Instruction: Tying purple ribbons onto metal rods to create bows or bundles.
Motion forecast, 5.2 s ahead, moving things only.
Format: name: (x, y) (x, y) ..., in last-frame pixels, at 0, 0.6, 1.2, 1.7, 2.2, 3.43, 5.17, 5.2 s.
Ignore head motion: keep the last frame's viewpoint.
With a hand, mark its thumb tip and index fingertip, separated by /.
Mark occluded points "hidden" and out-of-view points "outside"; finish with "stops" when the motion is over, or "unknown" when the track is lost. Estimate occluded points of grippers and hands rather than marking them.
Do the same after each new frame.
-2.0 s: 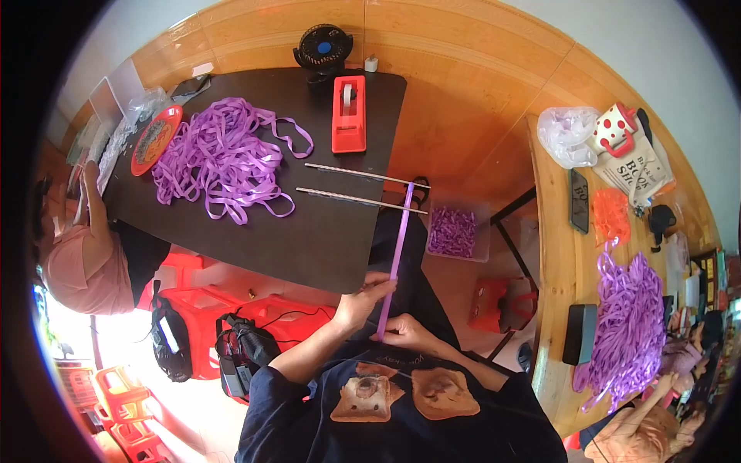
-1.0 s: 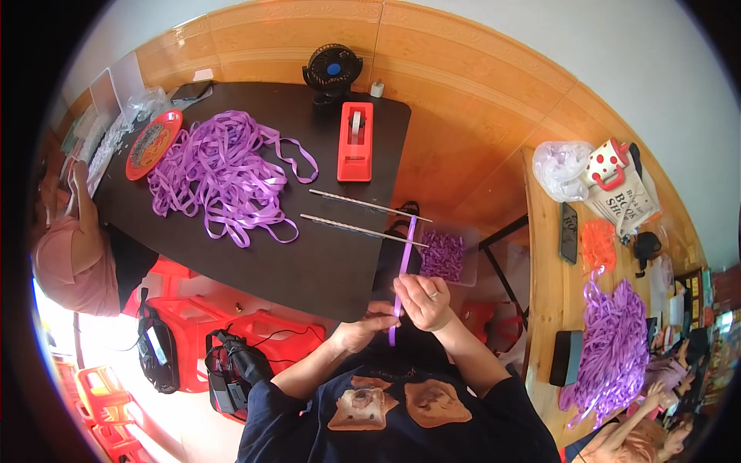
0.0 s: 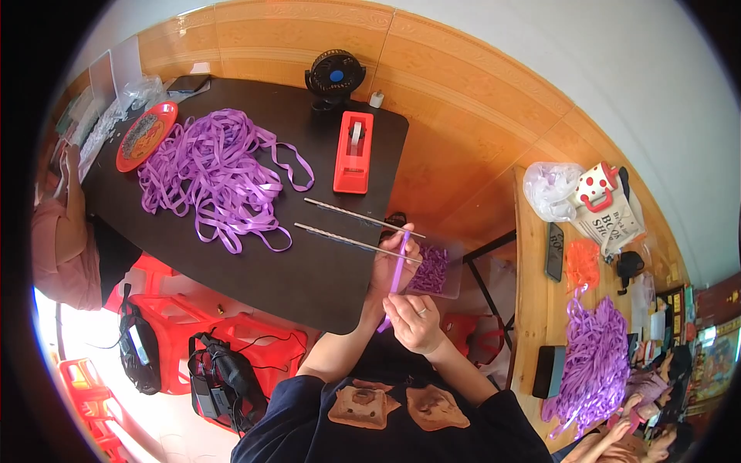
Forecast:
purple ribbon: (397, 273) (395, 276) (389, 286) (390, 289) (391, 287) (406, 223) (396, 264) (396, 264)
left hand: (392, 232)/(412, 228) (408, 234)/(410, 234) (399, 232)/(408, 232) (399, 266)/(399, 261) (400, 259)/(401, 254) (399, 246)/(399, 236) (395, 288)/(400, 286) (394, 288)/(400, 286)
right hand: (391, 311)/(388, 302) (391, 313)/(386, 302) (381, 333)/(376, 321) (384, 330)/(378, 318) (384, 333)/(381, 320) (409, 204)/(404, 208) (389, 312)/(392, 303) (390, 312)/(391, 304)

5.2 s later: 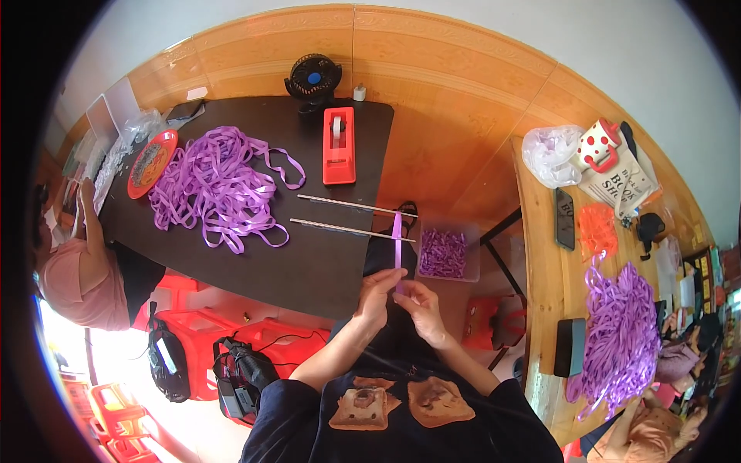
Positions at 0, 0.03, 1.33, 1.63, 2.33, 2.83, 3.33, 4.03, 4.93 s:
purple ribbon: (398, 249) (399, 249) (394, 250) (395, 247) (403, 217) (398, 233) stops
left hand: (398, 272)/(404, 270) (398, 273)/(404, 270) (387, 300)/(393, 301) (386, 307)/(395, 305) (399, 251)/(398, 238) (399, 227)/(404, 224) (395, 240)/(400, 232) (387, 241)/(399, 243) (368, 227)/(404, 237)
right hand: (397, 297)/(399, 288) (397, 298)/(398, 290) (395, 282)/(389, 268) (392, 275)/(391, 265) (400, 197)/(404, 204) (397, 232)/(392, 233) (395, 257)/(394, 248) (393, 253)/(388, 256) (423, 201)/(418, 199)

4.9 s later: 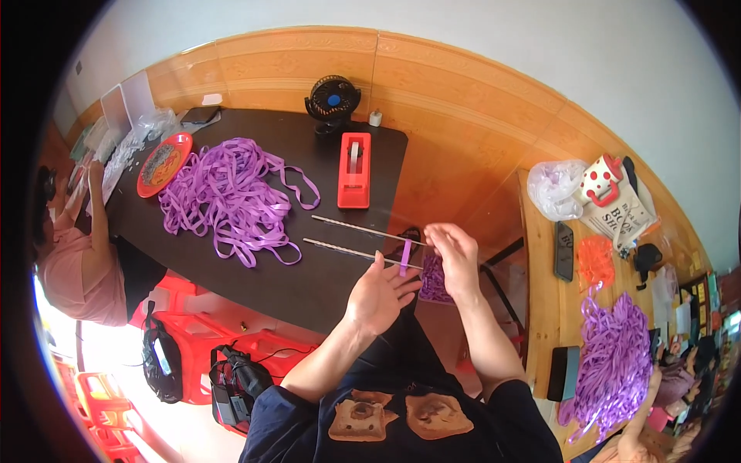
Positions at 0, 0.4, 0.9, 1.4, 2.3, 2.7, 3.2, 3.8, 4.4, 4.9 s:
right hand: (433, 232)/(428, 229) (361, 178)/(362, 190) (358, 182)/(356, 190) (360, 198)/(365, 204) (412, 255)/(414, 258) (411, 257)/(415, 256) (408, 255)/(417, 257) (408, 257)/(415, 259) (417, 259)/(411, 257) (402, 256)/(399, 258)

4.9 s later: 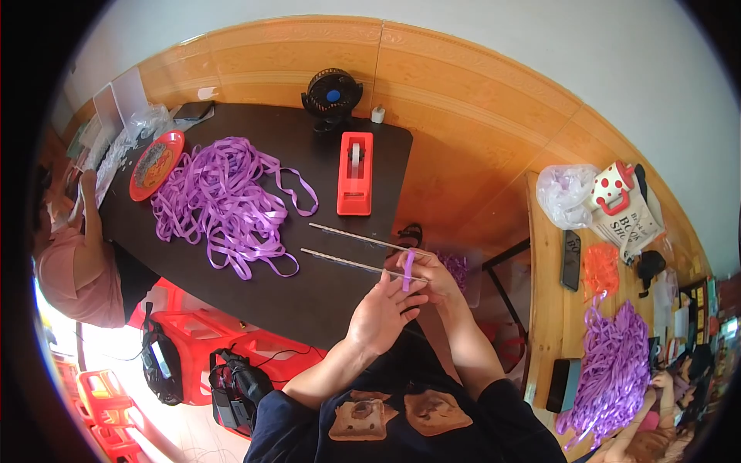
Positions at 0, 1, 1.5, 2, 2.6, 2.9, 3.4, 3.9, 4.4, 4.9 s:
purple ribbon: hidden hidden hidden hidden hidden hidden hidden (247, 257) (305, 299) (346, 318)
left hand: (381, 275)/(415, 277) (385, 272)/(417, 275) (382, 272)/(416, 277) (377, 270)/(413, 275) (376, 270)/(412, 276) (379, 269)/(415, 275) (413, 295)/(431, 292) (292, 289)/(283, 275) (395, 351)/(396, 344) (302, 283)/(303, 269)
right hand: (405, 264)/(401, 265) (415, 263)/(417, 235) (415, 265)/(407, 234) (420, 258)/(404, 229) (423, 262)/(406, 233) (414, 260)/(399, 235) (421, 256)/(410, 242) (472, 262)/(473, 246) (398, 341)/(377, 326) (419, 348)/(414, 347)

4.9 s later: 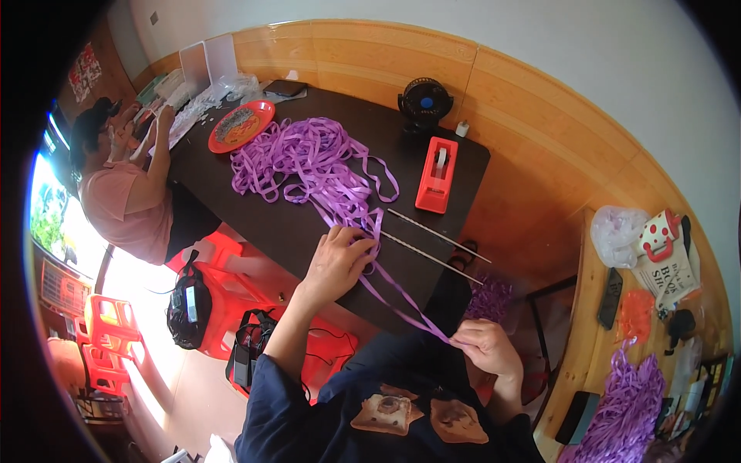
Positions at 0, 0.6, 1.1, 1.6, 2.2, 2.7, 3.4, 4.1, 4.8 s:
purple ribbon: (399, 301) (395, 278) (422, 285) (497, 323) (484, 330) (479, 329) (468, 339) (480, 335) (479, 268)
left hand: (369, 258)/(373, 246) (366, 256)/(366, 247) (326, 218)/(324, 208) (354, 238)/(354, 220) (468, 328)/(483, 312) (470, 337)/(474, 343) (464, 345)/(466, 345) (467, 343)/(468, 343) (469, 288)/(475, 285)
right hand: (459, 344)/(455, 342) (428, 304)/(434, 295) (493, 325)/(497, 325) (581, 347)/(578, 347) (494, 328)/(495, 327) (492, 328)/(487, 314) (471, 342)/(472, 336) (490, 331)/(490, 321) (492, 248)/(491, 239)

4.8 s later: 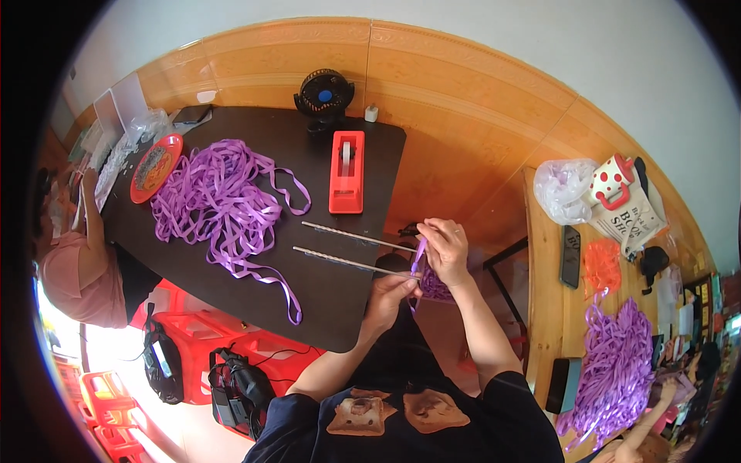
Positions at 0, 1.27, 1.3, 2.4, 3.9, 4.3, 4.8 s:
purple ribbon: (417, 259) (391, 303) (390, 304) (387, 314) (396, 250) (403, 240) (401, 265)
left hand: (411, 282)/(418, 278) (381, 362)/(391, 363) (380, 365)/(391, 364) (383, 346)/(381, 348) (389, 324)/(401, 317) (400, 281)/(404, 269) (400, 262)/(408, 264)
right hand: (426, 236)/(422, 227) (379, 372)/(381, 378) (379, 373)/(379, 379) (370, 390)/(366, 388) (413, 216)/(407, 216) (401, 223)/(399, 230) (402, 271)/(398, 282)

